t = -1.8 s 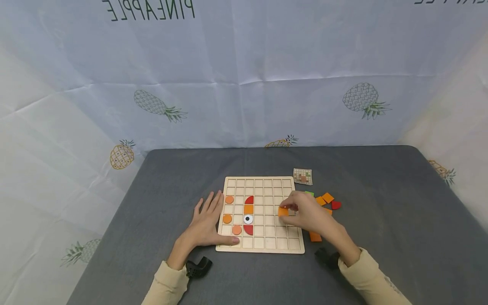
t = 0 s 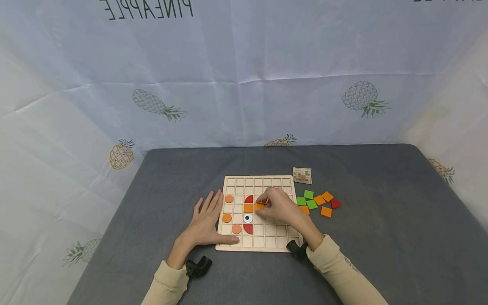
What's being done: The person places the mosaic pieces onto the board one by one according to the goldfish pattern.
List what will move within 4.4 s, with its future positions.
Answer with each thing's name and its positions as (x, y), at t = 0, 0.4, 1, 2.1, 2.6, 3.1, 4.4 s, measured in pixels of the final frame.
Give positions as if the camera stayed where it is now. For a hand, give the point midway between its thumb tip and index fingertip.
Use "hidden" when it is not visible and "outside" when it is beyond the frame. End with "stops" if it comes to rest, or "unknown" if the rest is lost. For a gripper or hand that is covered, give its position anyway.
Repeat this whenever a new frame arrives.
right hand: (256, 210) (256, 210) (255, 210) (255, 209) (266, 206) (289, 208) (303, 217)

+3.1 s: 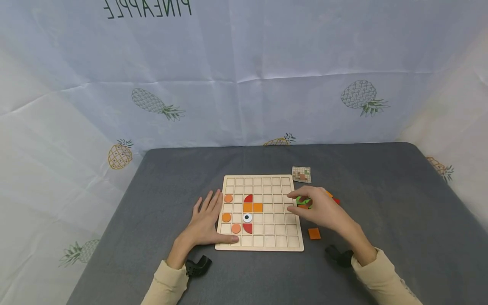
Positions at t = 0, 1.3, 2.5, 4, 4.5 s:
right hand: (288, 206) (302, 216) (302, 218) (301, 216) (294, 212)

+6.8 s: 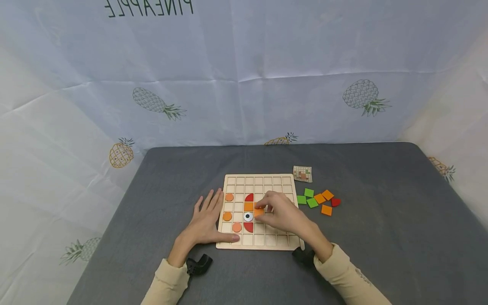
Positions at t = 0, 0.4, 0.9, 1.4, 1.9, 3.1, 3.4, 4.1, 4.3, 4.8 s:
right hand: (255, 216) (254, 219) (256, 221) (256, 221) (255, 221) (263, 217) (273, 217) (298, 223) (303, 226) (310, 233)

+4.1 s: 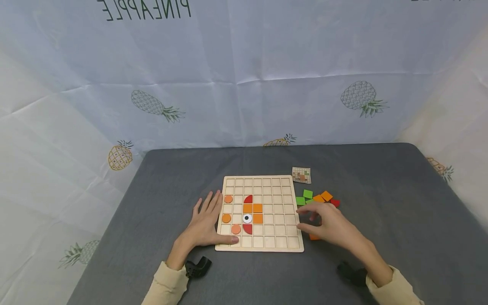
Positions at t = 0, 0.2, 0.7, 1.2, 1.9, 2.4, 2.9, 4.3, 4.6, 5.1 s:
orange square tile: (314, 236) (314, 236) (314, 236) (314, 234) (313, 233) (313, 231) (311, 227) (281, 221) (274, 222) (265, 224)
right hand: (297, 224) (302, 228) (309, 234) (314, 239) (312, 241) (311, 239) (309, 234) (277, 228) (269, 229) (261, 229)

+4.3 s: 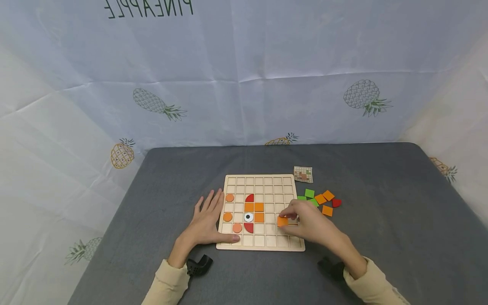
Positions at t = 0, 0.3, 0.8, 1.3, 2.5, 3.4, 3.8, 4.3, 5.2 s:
orange square tile: (283, 221) (276, 222) (266, 224) (261, 227) stops
right hand: (278, 228) (271, 228) (262, 229) (258, 233) (256, 233) (256, 233) (265, 225) (308, 213) (325, 214)

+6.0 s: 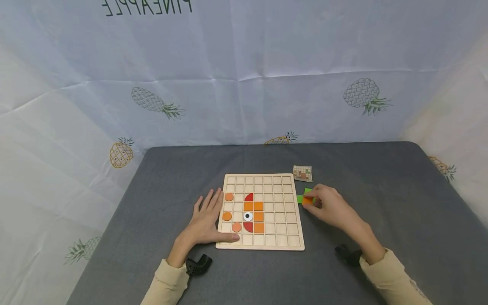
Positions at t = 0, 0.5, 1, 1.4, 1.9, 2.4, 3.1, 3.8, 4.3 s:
orange square tile: (307, 202) (273, 203) (269, 206) stops
right hand: (303, 206) (269, 207) (265, 209) (266, 209) (294, 199) (318, 198) (320, 205) (320, 205) (309, 204)

